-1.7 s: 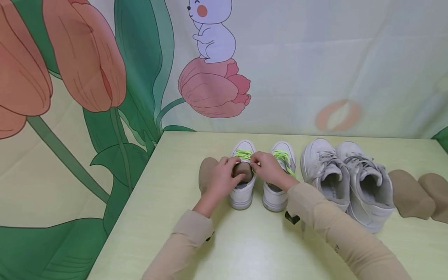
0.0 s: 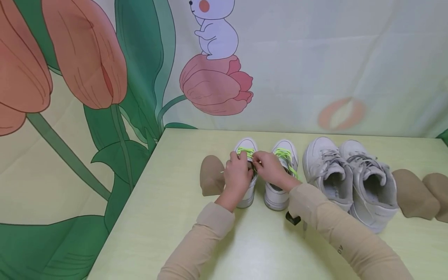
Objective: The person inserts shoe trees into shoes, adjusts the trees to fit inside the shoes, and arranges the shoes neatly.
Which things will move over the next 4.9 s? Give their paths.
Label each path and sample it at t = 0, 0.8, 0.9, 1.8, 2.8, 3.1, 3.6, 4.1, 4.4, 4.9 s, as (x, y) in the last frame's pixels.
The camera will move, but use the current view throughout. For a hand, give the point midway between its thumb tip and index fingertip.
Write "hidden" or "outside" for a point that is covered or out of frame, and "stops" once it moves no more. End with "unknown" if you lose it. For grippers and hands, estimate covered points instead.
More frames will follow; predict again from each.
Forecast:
brown shoe tree: (250, 168) (247, 167) (247, 168) (244, 169) (243, 167) stops
left hand: (241, 160) (238, 161) (237, 161) (228, 163) stops
right hand: (246, 161) (245, 162) (246, 162) (249, 164) (237, 158) (234, 158) stops

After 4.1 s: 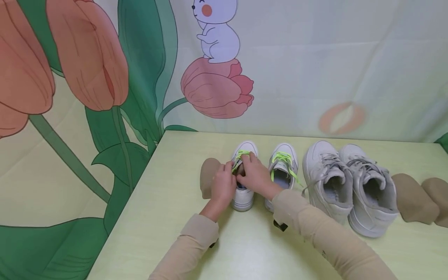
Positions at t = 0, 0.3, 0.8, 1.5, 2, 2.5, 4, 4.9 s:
brown shoe tree: (208, 177) (208, 177) (208, 177) (208, 177) (208, 177) (208, 177) (217, 177) (216, 178)
left hand: (227, 165) (227, 166) (227, 166) (228, 166) (219, 164) (215, 162) (214, 172) (213, 175)
right hand: (233, 163) (232, 162) (231, 163) (237, 159) (246, 156) (260, 153) (266, 159) (272, 165)

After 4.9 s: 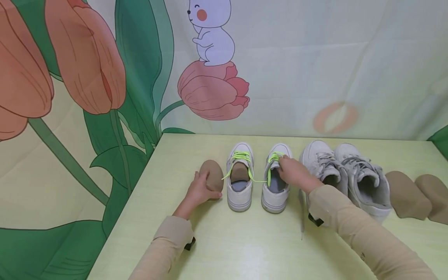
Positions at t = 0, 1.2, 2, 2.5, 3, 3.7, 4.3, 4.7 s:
brown shoe tree: (212, 177) (212, 177) (213, 178) (211, 176) (211, 173) (216, 172) (230, 175) (244, 182)
left hand: (211, 176) (210, 178) (209, 178) (207, 177) (207, 174) (210, 173) (220, 177) (231, 182)

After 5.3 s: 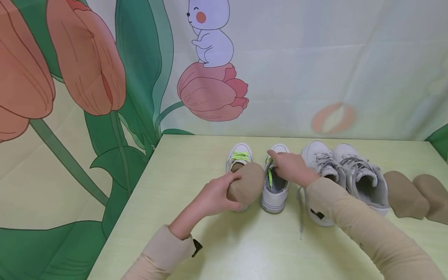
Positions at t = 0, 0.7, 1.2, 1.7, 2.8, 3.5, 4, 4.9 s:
brown shoe tree: (247, 184) (249, 190) (257, 196) (266, 195) (271, 191) (269, 190) (272, 190) (276, 187)
left hand: (235, 184) (236, 189) (243, 194) (251, 190) (256, 183) (255, 181) (256, 181) (262, 180)
right hand: (262, 158) (258, 162) (256, 161) (256, 161) (268, 162) (266, 162) (271, 163) (271, 163)

